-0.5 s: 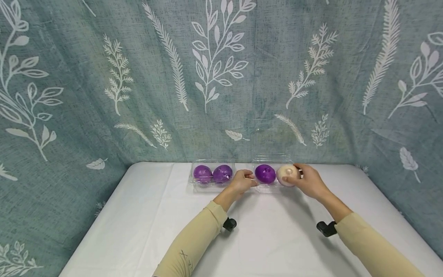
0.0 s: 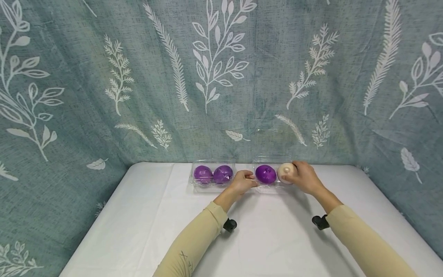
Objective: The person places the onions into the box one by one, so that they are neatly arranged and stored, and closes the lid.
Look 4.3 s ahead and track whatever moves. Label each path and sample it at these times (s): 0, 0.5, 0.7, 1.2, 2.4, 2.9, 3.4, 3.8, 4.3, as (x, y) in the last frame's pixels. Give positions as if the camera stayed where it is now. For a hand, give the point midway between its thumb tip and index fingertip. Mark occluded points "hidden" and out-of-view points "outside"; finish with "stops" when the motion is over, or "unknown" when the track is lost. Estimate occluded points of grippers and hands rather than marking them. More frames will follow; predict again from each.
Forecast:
right hand: (290, 168) (289, 170) (288, 171) (295, 157) (305, 148) (304, 161) (305, 177) stops

